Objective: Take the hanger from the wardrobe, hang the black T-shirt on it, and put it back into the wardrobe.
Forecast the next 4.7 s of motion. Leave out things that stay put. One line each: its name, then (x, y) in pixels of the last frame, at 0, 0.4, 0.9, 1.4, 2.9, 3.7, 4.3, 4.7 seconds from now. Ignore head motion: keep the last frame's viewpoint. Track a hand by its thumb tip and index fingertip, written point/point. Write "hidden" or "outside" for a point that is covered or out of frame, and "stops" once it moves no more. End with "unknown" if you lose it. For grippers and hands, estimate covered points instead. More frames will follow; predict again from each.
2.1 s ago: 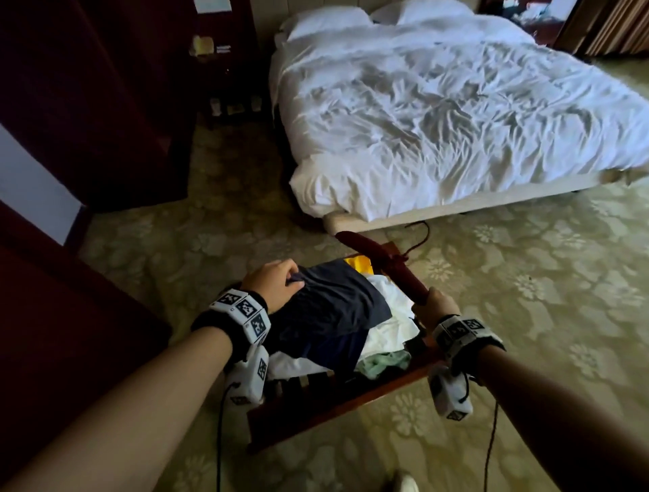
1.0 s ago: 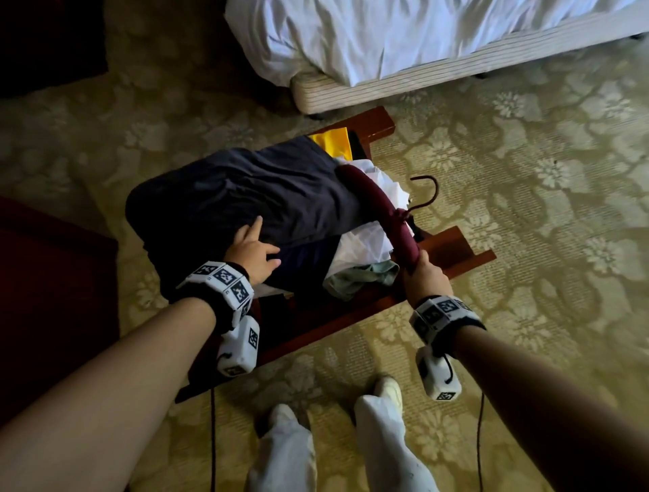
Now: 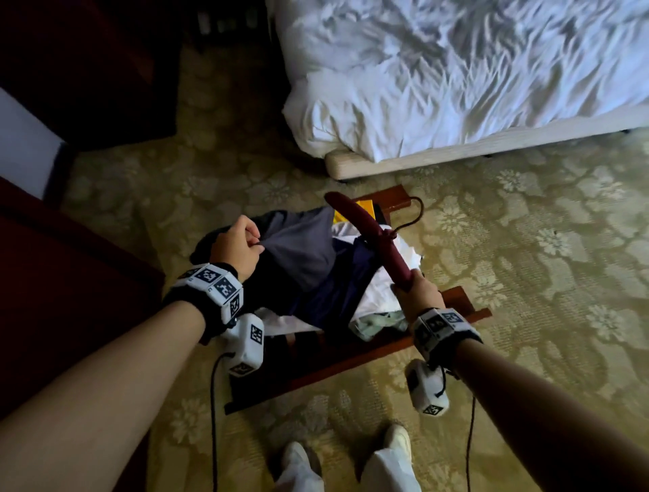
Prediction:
dark red padded hanger: (380, 239) (300, 85) hidden hidden hidden hidden hidden hidden
black printed T-shirt: (279, 254) (192, 255) (109, 16) hidden hidden hidden hidden hidden
left hand: (260, 245)/(256, 236) (169, 81)/(143, 56) unknown
right hand: (394, 285)/(404, 283) (305, 163)/(320, 162) unknown

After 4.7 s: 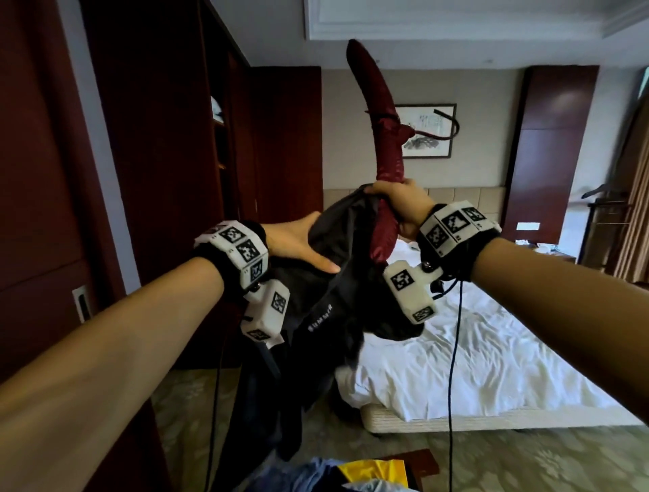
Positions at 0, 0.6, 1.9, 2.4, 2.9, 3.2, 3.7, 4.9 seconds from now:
dark red padded hanger: (388, 137) (421, 107) (364, 147) (360, 134) (380, 137) (394, 139) (429, 164) (379, 189)
black printed T-shirt: (314, 325) (352, 309) (327, 345) (321, 339) (324, 340) (340, 339) (367, 345) (316, 350)
left hand: (336, 271)/(333, 233) (305, 238)/(310, 226) (332, 225)/(330, 236) (305, 255)/(307, 236) (305, 241)/(308, 236) (288, 244)/(295, 240) (297, 241)/(298, 243) (321, 243)/(318, 251)
right hand: (362, 192)/(367, 188) (385, 169)/(392, 165) (350, 213)/(359, 204) (351, 203)/(359, 191) (374, 202)/(382, 192) (387, 198)/(395, 188) (420, 216)/(424, 209) (375, 186)/(375, 180)

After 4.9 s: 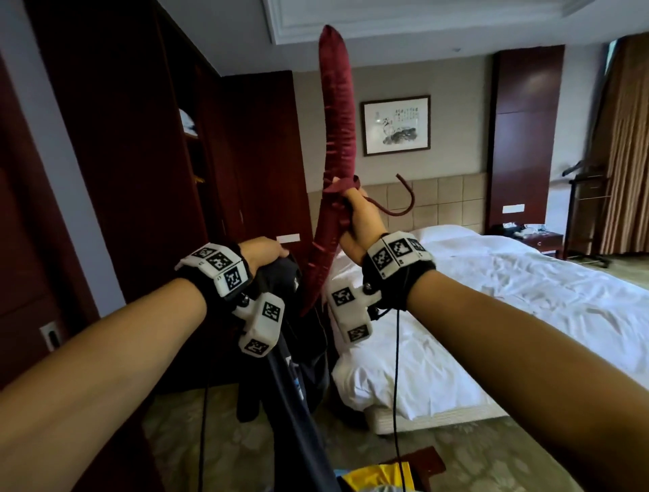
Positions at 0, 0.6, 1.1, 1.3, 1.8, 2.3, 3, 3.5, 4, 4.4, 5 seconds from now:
dark red padded hanger: (338, 191) (303, 206) (318, 252) (323, 253) (334, 244) (316, 245) (291, 248) (283, 231) (279, 226) (281, 239) (288, 233)
black printed T-shirt: (292, 365) (278, 352) (298, 338) (315, 335) (353, 321) (331, 343) (321, 351) (308, 331) (327, 318) (344, 327) (349, 316)
left hand: (288, 252)/(287, 260) (268, 198)/(264, 207) (213, 214)/(214, 220) (211, 226)/(206, 229) (207, 268)/(209, 265) (239, 233)/(235, 232) (284, 263)/(280, 242) (263, 241)/(256, 230) (268, 234)/(252, 232) (271, 249)/(256, 247) (271, 246)/(260, 234)
right hand: (333, 188)/(332, 181) (297, 209)/(297, 194) (310, 258)/(310, 256) (314, 264)/(313, 256) (332, 253)/(335, 240) (306, 261)/(312, 248) (300, 254)/(294, 245) (376, 230)/(379, 233) (420, 252)/(418, 261) (464, 228)/(457, 249) (478, 240)/(474, 259)

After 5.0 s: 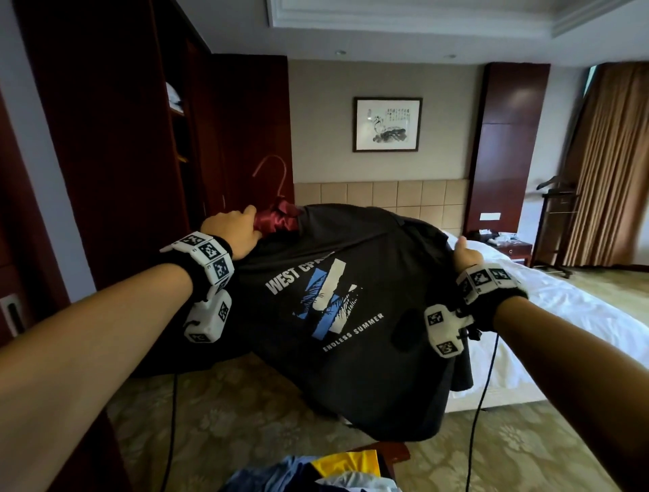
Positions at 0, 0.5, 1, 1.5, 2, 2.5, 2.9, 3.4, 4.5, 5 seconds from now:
dark red padded hanger: (279, 217) (294, 207) (290, 209) (271, 202) (271, 217) (297, 216) (286, 215) (299, 219) (371, 206) (378, 210)
black printed T-shirt: (335, 304) (324, 301) (332, 308) (293, 308) (303, 318) (307, 336) (304, 316) (306, 331) (352, 320) (349, 318)
left hand: (261, 229)/(250, 216) (266, 220)/(279, 189) (256, 219)/(270, 196) (241, 213)/(252, 189) (243, 228)/(261, 197) (280, 221)/(283, 199) (264, 214)/(269, 202) (284, 214)/(289, 205) (216, 210)/(224, 219) (216, 197)/(225, 196)
right hand: (463, 239)/(458, 257) (409, 213)/(408, 221) (409, 190)/(412, 203) (428, 200)/(428, 194) (469, 192)/(463, 202) (388, 234)/(386, 235) (420, 204)/(418, 205) (385, 213)/(388, 220) (363, 226)/(364, 196) (377, 217)/(384, 202)

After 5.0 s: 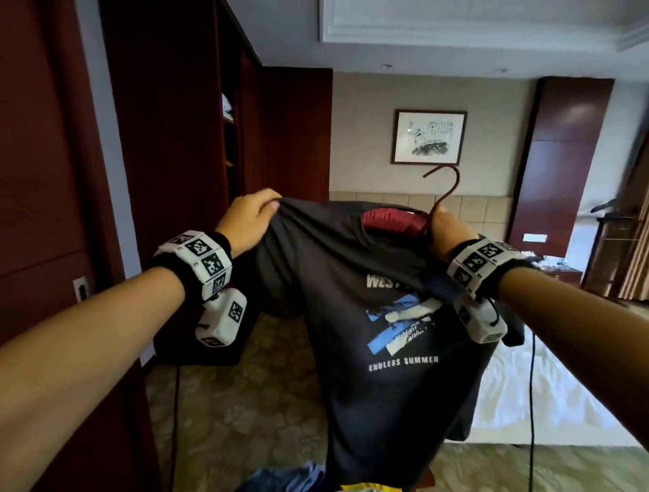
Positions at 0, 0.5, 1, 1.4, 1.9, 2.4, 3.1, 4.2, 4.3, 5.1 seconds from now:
dark red padded hanger: (426, 224) (397, 226) (380, 223) (344, 208) (347, 203) (336, 212) (322, 211) (334, 205) (334, 203) (315, 205)
black printed T-shirt: (390, 330) (401, 337) (368, 353) (341, 337) (368, 317) (344, 338) (361, 331) (360, 337) (362, 331) (343, 333)
left hand: (274, 202)/(281, 202) (354, 236)/(349, 209) (357, 221)/(361, 209) (317, 207)/(329, 188) (320, 206)/(336, 182) (315, 214)/(318, 203) (307, 221)/(308, 210) (311, 216)/(322, 195) (311, 213)/(321, 196) (293, 213)/(303, 197)
right hand: (425, 232)/(432, 217) (393, 236)/(404, 210) (374, 241)/(388, 216) (439, 237)/(437, 261) (469, 229)/(483, 241) (432, 249)/(450, 256) (441, 225)/(454, 242) (489, 194)/(483, 203) (498, 184)/(492, 191) (483, 233)/(482, 239)

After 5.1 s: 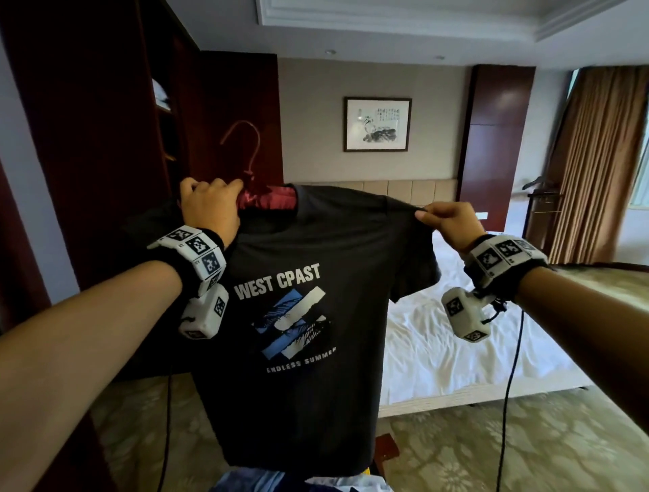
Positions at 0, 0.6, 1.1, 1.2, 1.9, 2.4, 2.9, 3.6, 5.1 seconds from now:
dark red padded hanger: (249, 197) (270, 185) (256, 191) (250, 193) (306, 204) (320, 203) (320, 204) (291, 210) (269, 210)
black printed T-shirt: (289, 327) (287, 330) (283, 330) (284, 331) (289, 346) (309, 341) (294, 334) (277, 344) (286, 347)
left hand: (226, 208)/(236, 189) (248, 195)/(254, 172) (232, 203)/(242, 186) (227, 207)/(237, 189) (282, 206)/(284, 173) (191, 221)/(205, 204) (157, 212)/(169, 205) (228, 203)/(236, 195) (254, 216)/(254, 200)
right hand: (417, 215)/(416, 221) (410, 234)/(404, 253) (432, 205)/(420, 230) (450, 194)/(434, 218) (322, 229)/(328, 207) (339, 215)/(340, 205) (338, 217)/(329, 197) (310, 224)/(304, 207) (377, 202)/(375, 213)

